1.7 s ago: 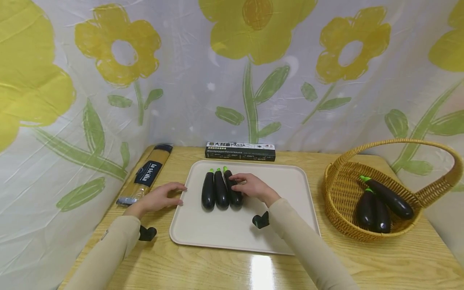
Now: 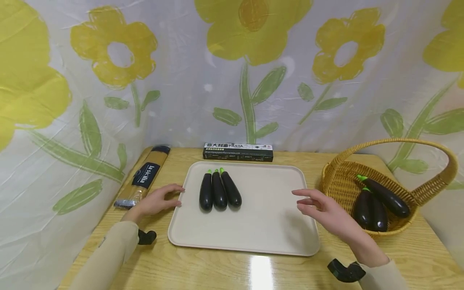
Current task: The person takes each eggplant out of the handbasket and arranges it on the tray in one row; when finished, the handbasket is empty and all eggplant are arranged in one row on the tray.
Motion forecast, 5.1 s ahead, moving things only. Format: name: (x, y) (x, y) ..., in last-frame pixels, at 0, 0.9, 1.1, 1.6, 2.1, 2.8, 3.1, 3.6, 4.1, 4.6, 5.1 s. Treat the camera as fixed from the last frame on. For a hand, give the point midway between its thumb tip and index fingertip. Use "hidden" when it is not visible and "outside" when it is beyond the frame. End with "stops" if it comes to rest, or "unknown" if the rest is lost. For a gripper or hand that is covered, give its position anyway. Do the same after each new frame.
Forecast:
dark purple eggplant: (386, 197) (386, 197) (386, 197) (386, 197) (386, 196) (383, 197) (379, 195) (375, 195) (374, 192) (368, 199) (366, 217)
right hand: (288, 198) (367, 170) (372, 168) (371, 172) (365, 184) (362, 187) (359, 184) (358, 184) (357, 182) (355, 190) (352, 202)

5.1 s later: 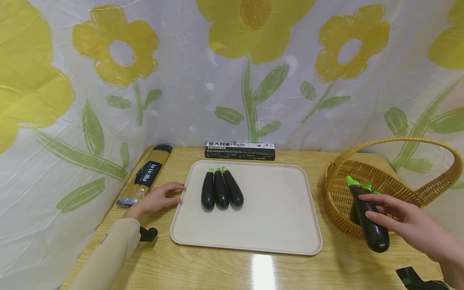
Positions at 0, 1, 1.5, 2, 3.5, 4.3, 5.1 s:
dark purple eggplant: (369, 217) (326, 208) (302, 199) (279, 195) (246, 190) stops
right hand: (355, 202) (311, 197) (290, 191) (269, 188) (238, 181) (238, 186) (262, 198)

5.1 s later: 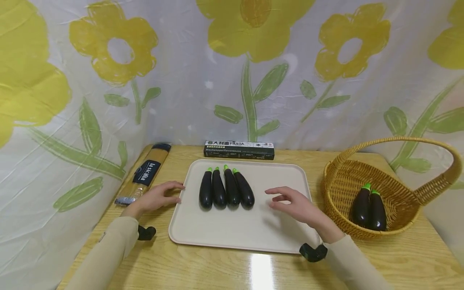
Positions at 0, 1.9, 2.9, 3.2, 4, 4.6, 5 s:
dark purple eggplant: (377, 211) (376, 209) (366, 207) (365, 202) (365, 201) (370, 197) (364, 210)
right hand: (261, 197) (361, 179) (347, 190) (347, 186) (350, 188) (357, 185) (353, 195)

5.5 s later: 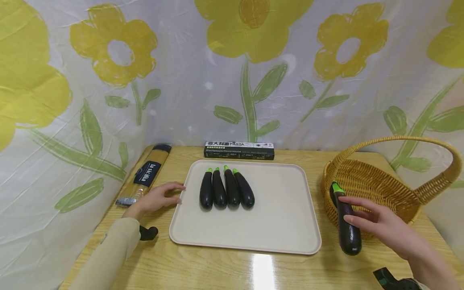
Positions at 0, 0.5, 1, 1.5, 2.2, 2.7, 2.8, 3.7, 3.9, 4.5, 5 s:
dark purple eggplant: (347, 222) (333, 220) (319, 214) (289, 197) (264, 189) (258, 189) stops
right hand: (336, 205) (320, 204) (308, 199) (280, 184) (253, 181) (248, 183) (248, 184) (256, 184) (271, 186) (336, 186) (355, 171)

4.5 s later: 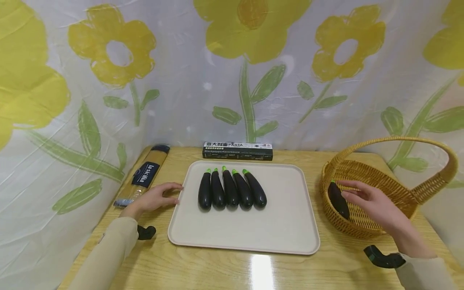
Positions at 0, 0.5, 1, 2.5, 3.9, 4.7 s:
dark purple eggplant: (339, 201) (339, 201) (339, 201) (342, 200) (356, 194) (360, 205)
right hand: (334, 186) (352, 171) (347, 171) (331, 190) (341, 183) (343, 194)

